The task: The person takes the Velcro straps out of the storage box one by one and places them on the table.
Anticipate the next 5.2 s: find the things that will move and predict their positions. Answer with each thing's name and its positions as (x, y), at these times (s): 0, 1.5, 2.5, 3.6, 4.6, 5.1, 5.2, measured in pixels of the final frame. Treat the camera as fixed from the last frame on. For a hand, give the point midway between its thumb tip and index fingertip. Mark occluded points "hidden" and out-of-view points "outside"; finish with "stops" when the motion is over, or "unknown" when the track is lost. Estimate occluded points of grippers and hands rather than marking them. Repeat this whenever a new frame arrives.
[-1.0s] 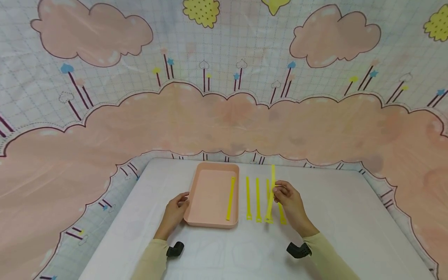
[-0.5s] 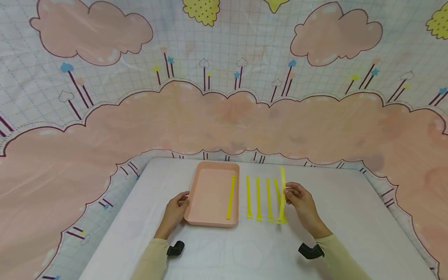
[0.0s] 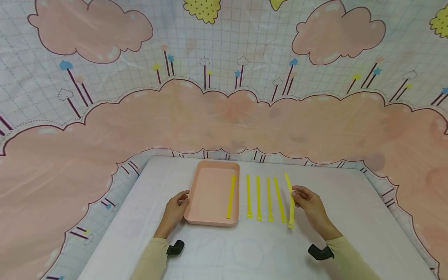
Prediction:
right hand: (287, 190) (287, 193) (284, 192) (261, 198) (236, 191) (226, 191) (225, 192)

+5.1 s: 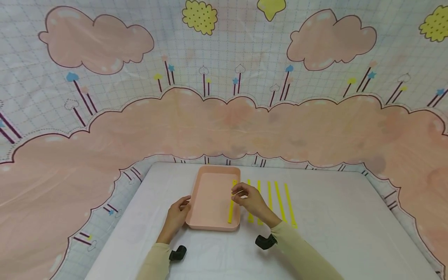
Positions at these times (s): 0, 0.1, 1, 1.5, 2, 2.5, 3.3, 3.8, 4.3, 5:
yellow Velcro strap: (232, 201) (232, 201) (232, 201) (232, 201) (232, 202) (227, 203) (228, 204) (227, 204) (224, 200) (229, 191)
right hand: (227, 195) (226, 195) (220, 202) (220, 204) (221, 202) (221, 201) (220, 203) (219, 202) (220, 199) (223, 193)

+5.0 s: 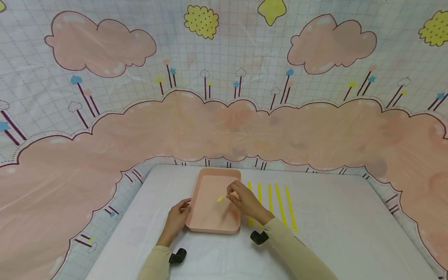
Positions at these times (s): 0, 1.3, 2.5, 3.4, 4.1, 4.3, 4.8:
yellow Velcro strap: (230, 194) (243, 195) (268, 197) (287, 199) (298, 201) stops
right hand: (223, 195) (240, 188) (263, 188) (283, 189) (294, 192) (295, 192) (296, 195)

